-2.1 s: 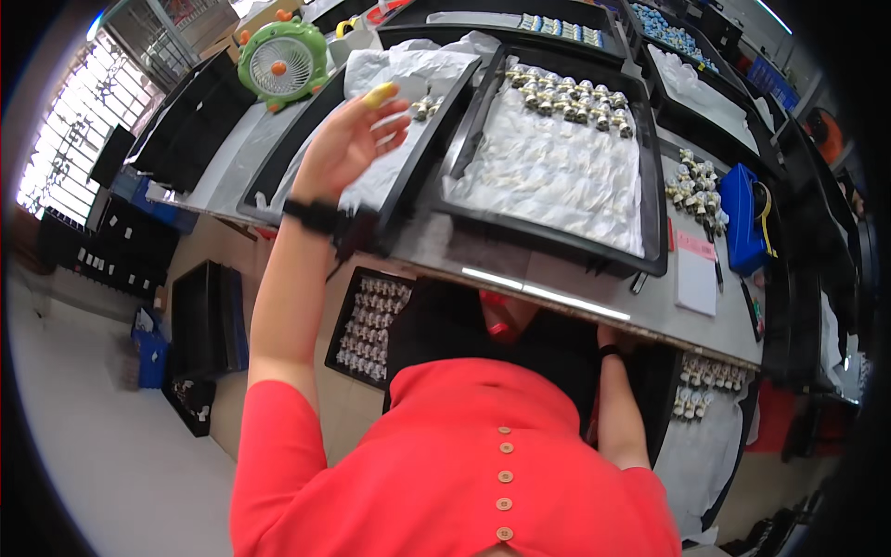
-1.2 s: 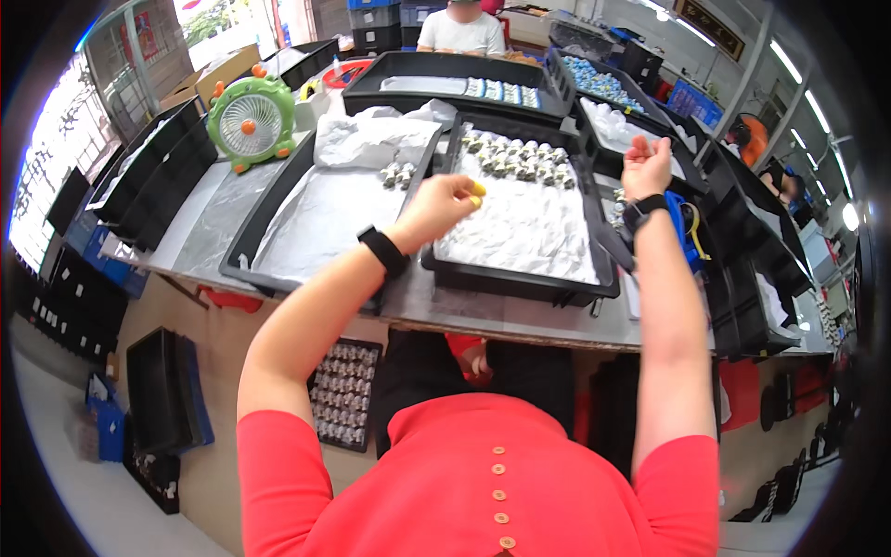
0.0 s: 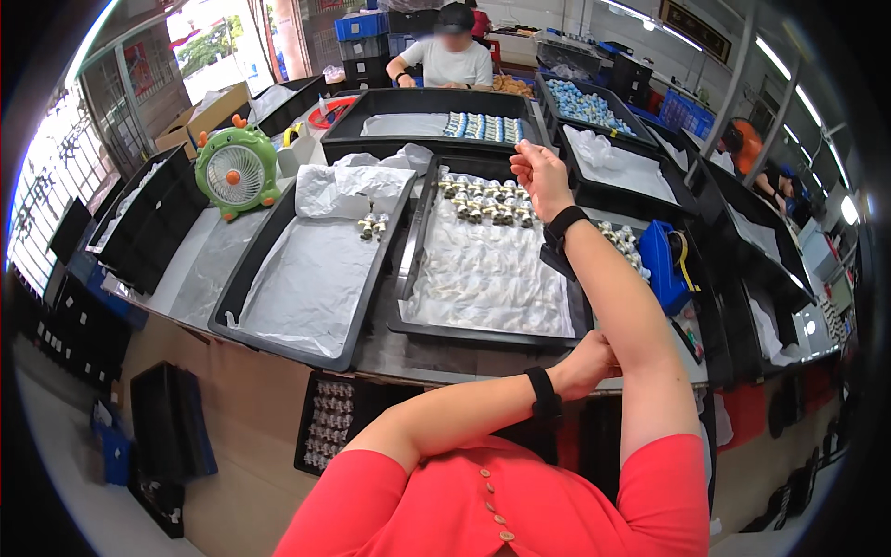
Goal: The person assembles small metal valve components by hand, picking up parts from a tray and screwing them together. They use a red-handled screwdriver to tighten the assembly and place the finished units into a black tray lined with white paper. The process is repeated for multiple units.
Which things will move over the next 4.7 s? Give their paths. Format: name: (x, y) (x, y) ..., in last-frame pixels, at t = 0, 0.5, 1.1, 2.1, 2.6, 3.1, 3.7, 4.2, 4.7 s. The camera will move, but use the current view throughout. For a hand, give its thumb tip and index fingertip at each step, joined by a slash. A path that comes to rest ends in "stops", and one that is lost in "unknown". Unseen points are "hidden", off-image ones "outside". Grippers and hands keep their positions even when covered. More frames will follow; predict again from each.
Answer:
white and gold figurine: (461, 207) (460, 205) (441, 198) (433, 228) (431, 231) stops
left hand: (637, 343)/(645, 338) (563, 298)/(573, 316) (410, 210)/(419, 201) (421, 231)/(424, 213) (426, 231)/(425, 214) (414, 223)/(426, 215) (425, 231)/(427, 221) (416, 220)/(436, 211) (415, 219)/(440, 217)
right hand: (525, 141)/(520, 150) (470, 210)/(468, 195) (449, 223)/(441, 181) (442, 258)/(432, 205) (443, 260)/(432, 204) (441, 262)/(435, 207) (452, 253)/(427, 215) (438, 269)/(438, 196) (436, 272)/(438, 204)

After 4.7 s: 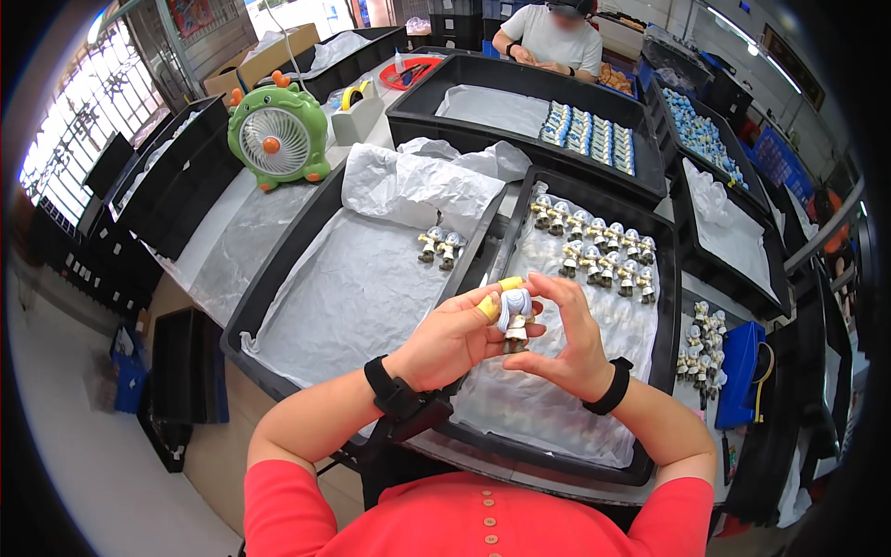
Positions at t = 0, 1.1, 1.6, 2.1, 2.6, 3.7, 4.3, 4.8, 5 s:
white and gold figurine: (515, 319) (518, 317) (512, 311) (512, 306) (512, 302) (506, 301) (503, 303) (505, 302) (507, 295)
left hand: (497, 293)/(530, 284) (500, 302)/(519, 273) (493, 296)/(514, 270) (490, 294)/(508, 266) (482, 287)/(506, 269) (479, 285)/(496, 266) (477, 283)/(497, 271) stops
right hand: (507, 367)/(534, 278) (513, 353)/(528, 289) (512, 352)/(532, 285) (516, 346)/(533, 315) (527, 337)/(541, 308) (518, 336)/(528, 302) (514, 342)/(520, 321) (515, 341)/(519, 328) (526, 330)/(526, 317)

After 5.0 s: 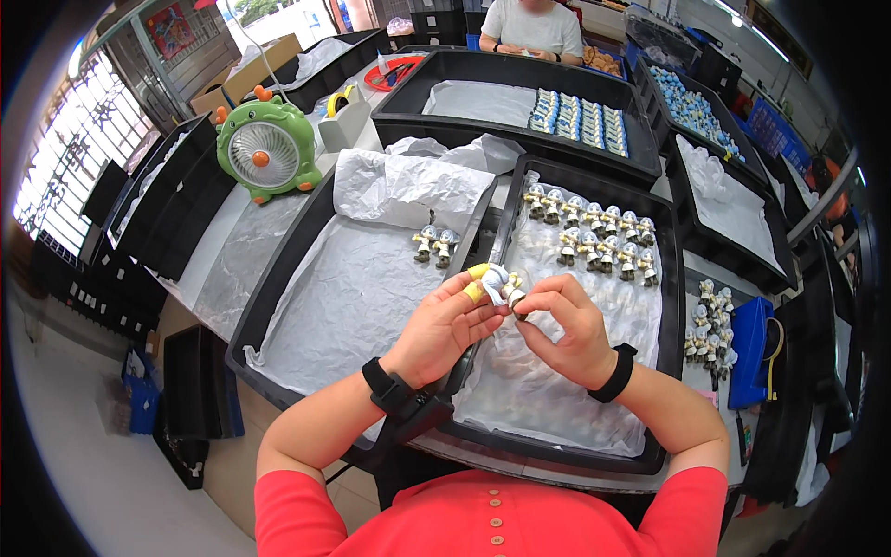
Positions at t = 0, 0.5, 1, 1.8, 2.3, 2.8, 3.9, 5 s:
white and gold figurine: (504, 290) (503, 290) (516, 275) (531, 254) (540, 250) (534, 256) (525, 319) (509, 291)
dark pen-shaped craft knife: hidden hidden hidden hidden hidden hidden (655, 406) (560, 303)
left hand: (477, 284)/(493, 271) (476, 284)/(490, 270) (432, 277)/(443, 252) outside outside outside/(402, 544) (509, 323)/(518, 278) (499, 311)/(509, 273)
right hand: (526, 323)/(524, 310) (521, 325)/(523, 315) (540, 311)/(541, 300) (537, 297)/(542, 291) (545, 288)/(551, 281) (539, 294)/(546, 286) (677, 404)/(678, 398) (572, 332)/(560, 292)

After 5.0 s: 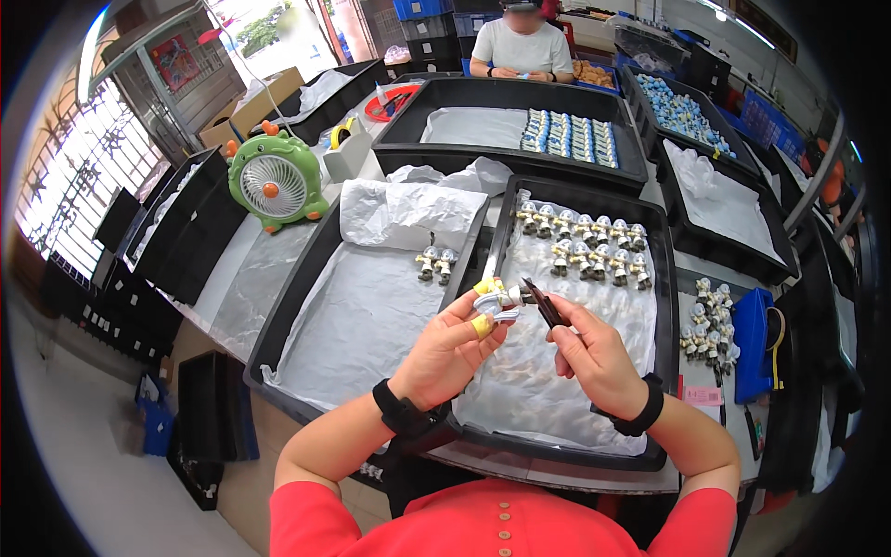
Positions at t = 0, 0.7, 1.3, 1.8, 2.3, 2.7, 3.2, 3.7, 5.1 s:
white and gold figurine: (498, 301) (500, 300) (502, 300) (510, 309) (510, 308) (511, 309) (511, 309) (491, 289) (502, 321)
dark pen-shaped craft knife: (547, 309) (553, 322) (543, 343) (546, 349) (548, 349) (549, 348) (548, 349) (557, 334) (696, 299)
left hand: (489, 319)/(499, 285) (489, 316)/(495, 284) (491, 317)/(497, 284) (497, 326)/(506, 291) (498, 325)/(508, 293) (498, 325)/(509, 292) (495, 323)/(507, 293) (461, 290)/(490, 277) (476, 299)/(510, 290)
right hand: (560, 335)/(547, 299) (554, 351)/(555, 292) (545, 364)/(549, 303) (540, 361)/(542, 334) (541, 359)/(543, 335) (542, 357)/(543, 334) (543, 358)/(543, 335) (551, 351)/(551, 329) (701, 290)/(695, 276)

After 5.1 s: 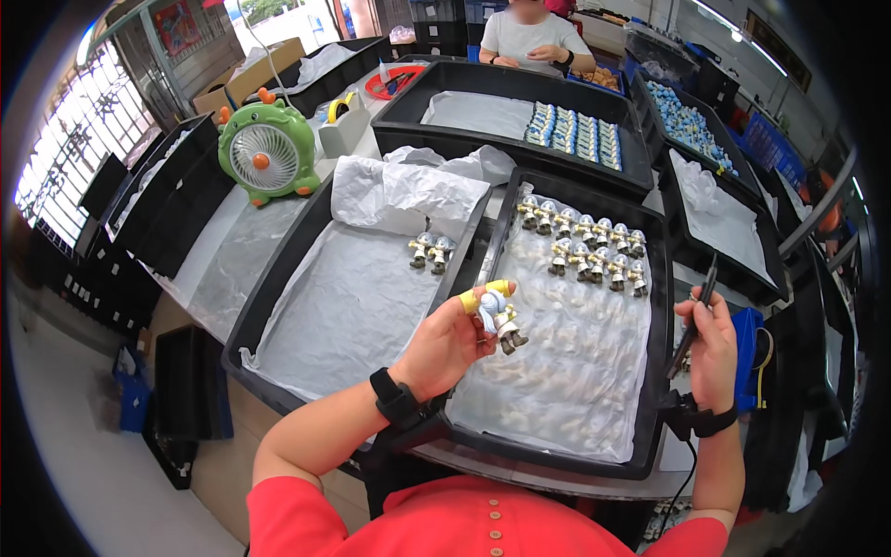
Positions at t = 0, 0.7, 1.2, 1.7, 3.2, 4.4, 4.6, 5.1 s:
white and gold figurine: (501, 319) (507, 326) (506, 321) (513, 324) (529, 295) (529, 294) (535, 289) (619, 307)
left hand: (476, 293)/(511, 287) (483, 298)/(518, 296) (480, 297)/(513, 291) (489, 299)/(514, 295) (499, 321)/(503, 281) (498, 324)/(504, 288) stops
right hand: (702, 306)/(696, 291) (658, 372)/(660, 350) (564, 348)/(569, 312) (509, 365)/(529, 329) (530, 327)/(549, 302) (541, 322)/(553, 300) (546, 318)/(560, 296) (634, 331)/(643, 306)

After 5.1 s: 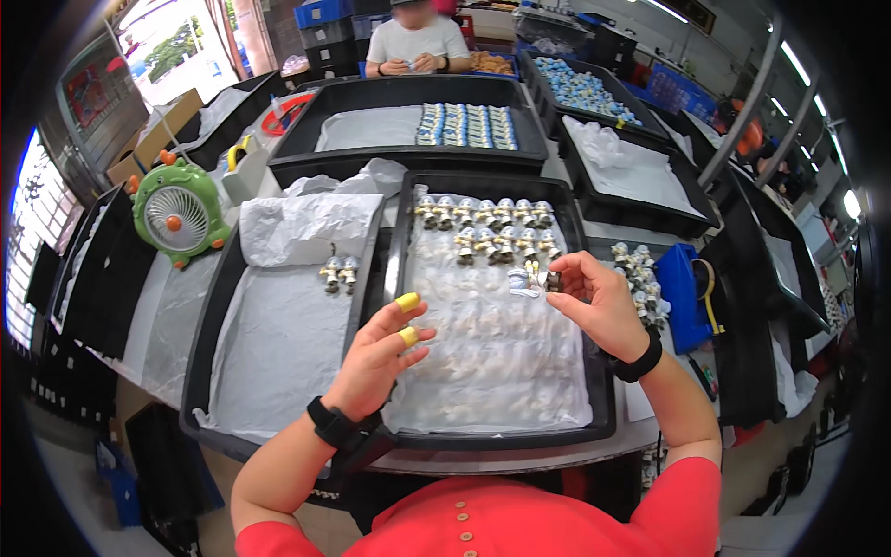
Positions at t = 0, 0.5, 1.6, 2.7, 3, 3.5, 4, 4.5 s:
white and gold figurine: (532, 280) (622, 302) (641, 288) (629, 295) (616, 280) hidden hidden hidden
white and gold figurine: (465, 246) (465, 246) (465, 246) (465, 246) (465, 246) (465, 246) (473, 245) (427, 299)
left hand: (413, 332)/(417, 298) (404, 328)/(414, 301) (411, 334)/(423, 314) (415, 338)/(427, 313) (415, 338)/(427, 312) (423, 337)/(435, 316) (432, 337)/(444, 315) (410, 318)/(408, 286)
right hand: (554, 299)/(557, 273) (633, 322)/(640, 302) (646, 299)/(656, 285) (639, 312)/(645, 294) (630, 277)/(626, 281) (599, 237)/(606, 243) (480, 262)/(470, 227) (446, 338)/(435, 254)

